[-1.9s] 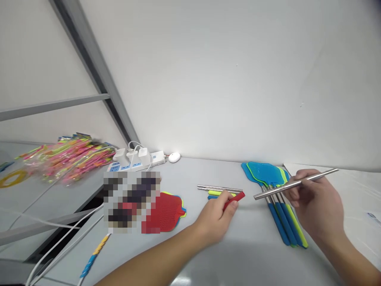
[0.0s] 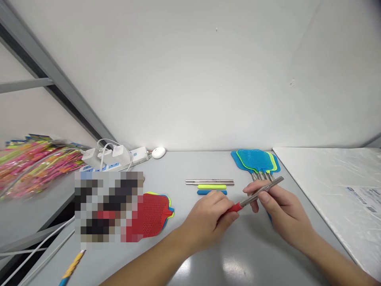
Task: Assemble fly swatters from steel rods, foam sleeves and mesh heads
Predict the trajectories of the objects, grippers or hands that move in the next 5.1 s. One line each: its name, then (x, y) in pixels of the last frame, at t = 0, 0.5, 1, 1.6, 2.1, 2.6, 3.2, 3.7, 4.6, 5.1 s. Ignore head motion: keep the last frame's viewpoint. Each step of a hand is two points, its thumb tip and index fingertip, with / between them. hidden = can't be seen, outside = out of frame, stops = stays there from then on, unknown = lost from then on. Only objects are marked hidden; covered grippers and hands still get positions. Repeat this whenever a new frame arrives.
red foam sleeve: (231, 210) (231, 217) (230, 218) (224, 224) (229, 219) hidden hidden hidden hidden hidden
telescopic steel rod: (261, 192) (239, 217) (244, 204) (240, 205) (241, 205) (262, 209) (225, 222) (234, 209) (248, 210) (247, 205)
red mesh swatter head: (147, 217) (147, 217) (147, 217) (147, 217) (147, 217) (147, 217) (154, 221) (189, 218) (228, 216) (227, 213)
stack of blue and green mesh heads: (170, 211) (170, 211) (170, 211) (170, 211) (170, 211) (170, 211) (170, 211) (170, 211) (144, 222) (147, 195)
left hand: (236, 214)/(235, 218) (239, 225)/(232, 226) (239, 224)/(231, 226) (237, 225)/(237, 227) (238, 226)/(236, 226) unknown
right hand: (259, 193)/(246, 193) (242, 172)/(233, 198) (232, 178)/(235, 201) (224, 187)/(231, 213) (225, 191)/(230, 211) (243, 211)/(237, 216) (225, 234)/(221, 221) (235, 219)/(225, 207) (237, 215)/(258, 226) (238, 207)/(257, 219)

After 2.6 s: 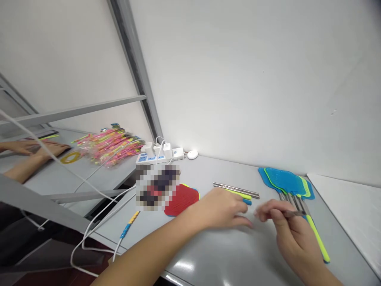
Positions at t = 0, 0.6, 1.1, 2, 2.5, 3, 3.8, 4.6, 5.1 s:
telescopic steel rod: (289, 214) (250, 220) (260, 209) (273, 216) (272, 212) (300, 197) (252, 208) (252, 207) (253, 205)
red mesh swatter head: (182, 200) (187, 203) (220, 205) (252, 218) (251, 216) (260, 194) (214, 190) (213, 187) (215, 186)
stack of blue and green mesh heads: (192, 188) (192, 188) (192, 188) (184, 199) (187, 182) (195, 182) stops
right hand: (270, 211)/(263, 215) (249, 228)/(245, 218) (261, 218)/(252, 206) (262, 218)/(282, 233) (264, 211)/(282, 226) (280, 197)/(280, 211) (256, 212)/(250, 219) (257, 212)/(250, 205) (260, 210)/(255, 203)

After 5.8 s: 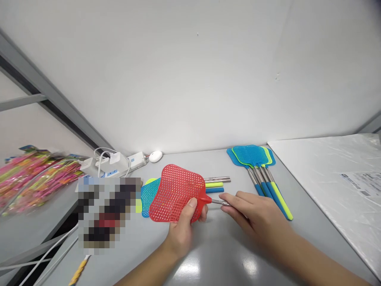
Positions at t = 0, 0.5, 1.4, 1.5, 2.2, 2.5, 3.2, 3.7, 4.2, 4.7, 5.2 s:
red foam sleeve: (276, 213) (276, 216) (226, 217) (225, 217) (248, 240) (261, 253) (268, 257) (236, 214) (264, 221) (299, 230) (348, 242)
telescopic steel rod: (221, 203) (224, 208) (204, 206) (204, 206) (218, 205) (225, 218) (229, 213) (207, 196) (199, 197) (189, 207) (202, 206)
red mesh swatter head: (178, 194) (181, 202) (164, 181) (165, 180) (186, 179) (190, 180) (197, 180) (163, 172) (147, 174) (114, 190) (102, 187)
left hand: (193, 197)/(204, 220) (201, 203)/(202, 230) (182, 186)/(200, 199) (182, 187)/(201, 202) (204, 190)/(225, 196) (205, 193)/(227, 197) (218, 199)/(232, 200) (187, 180)/(199, 186) (218, 196)/(222, 209) (202, 198)/(201, 225) (199, 199)/(201, 223)
right hand: (227, 208)/(220, 200) (227, 210)/(228, 215) (218, 217)/(226, 235) (217, 218)/(223, 238) (220, 213)/(225, 224) (224, 209)/(232, 232) (222, 205)/(230, 227) (221, 209)/(235, 223) (224, 209)/(231, 220) (224, 220)/(235, 229) (271, 226)/(269, 222)

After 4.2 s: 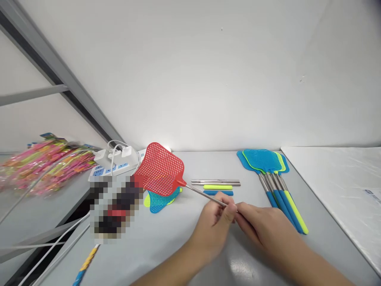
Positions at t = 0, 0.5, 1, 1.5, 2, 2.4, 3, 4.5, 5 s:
red foam sleeve: (280, 231) (321, 246) outside (354, 260) outside (335, 247) hidden (260, 218) (284, 209)
telescopic steel rod: (210, 198) (200, 207) (213, 208) (196, 213) (194, 197) (163, 218) (165, 191) (149, 190) (157, 184)
red mesh swatter head: (159, 170) (128, 184) (117, 180) (67, 192) (67, 166) outside (10, 141) outside outside
left hand: (231, 200)/(234, 213) (215, 200)/(212, 228) (212, 201)/(212, 226) (215, 203)/(205, 228) (192, 184)/(192, 212) (238, 214)/(228, 245) (197, 183)/(192, 213) (227, 198)/(217, 221) (159, 168)/(168, 195)
right hand: (235, 213)/(241, 225) (235, 225)/(246, 236) (288, 238)/(284, 233) (272, 235)/(282, 244) (289, 229)/(295, 234) (247, 233)/(259, 241) (305, 229)/(321, 237) (249, 221)/(258, 225) (273, 210)/(282, 216)

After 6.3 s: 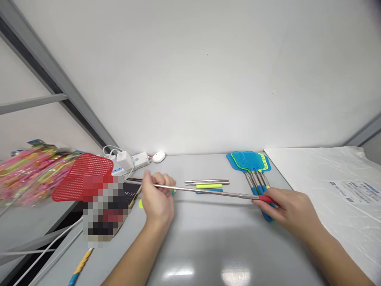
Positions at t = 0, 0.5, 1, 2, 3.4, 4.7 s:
red foam sleeve: (269, 200) (272, 201) (276, 199) hidden (264, 188) hidden
telescopic steel rod: (185, 189) (205, 195) (210, 190) (203, 207) (257, 175) (258, 177)
red mesh swatter head: (85, 179) (121, 188) (131, 179) (170, 180) (247, 159) (251, 160)
left hand: (151, 170)/(160, 192) (172, 176)/(185, 199) (143, 175)/(163, 170) (185, 189)/(208, 193) (215, 195)/(220, 207) (210, 197)/(208, 195)
right hand: (256, 201)/(269, 207) (260, 200)/(275, 207) (261, 199)/(275, 206) (208, 214)/(223, 239) (267, 188)/(261, 181) (206, 176)/(208, 178)

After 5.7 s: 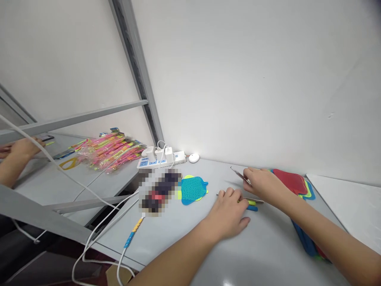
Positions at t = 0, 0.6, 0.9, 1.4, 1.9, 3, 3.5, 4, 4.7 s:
blue foam sleeve: (250, 208) (279, 213) (262, 193) (269, 199) (267, 205) (264, 210) hidden hidden hidden
telescopic steel rod: (243, 177) (344, 193) (358, 186) (328, 182) (327, 189) (295, 172) (284, 168) (283, 189) (267, 221)
left hand: (250, 219)/(246, 209) (276, 219)/(276, 218) (258, 198)/(259, 192) (258, 204)/(264, 202) (266, 211)/(264, 215) (271, 218)/(272, 220) (273, 216)/(274, 220) (270, 220)/(274, 218) (211, 177)/(208, 177)
right hand: (249, 180)/(248, 182) (315, 192)/(307, 193) (333, 192)/(331, 191) (316, 193)/(313, 195) (297, 203)/(289, 213) (278, 182)/(277, 206) (273, 184)/(276, 207) (264, 196)/(262, 205) (258, 227)/(265, 238)

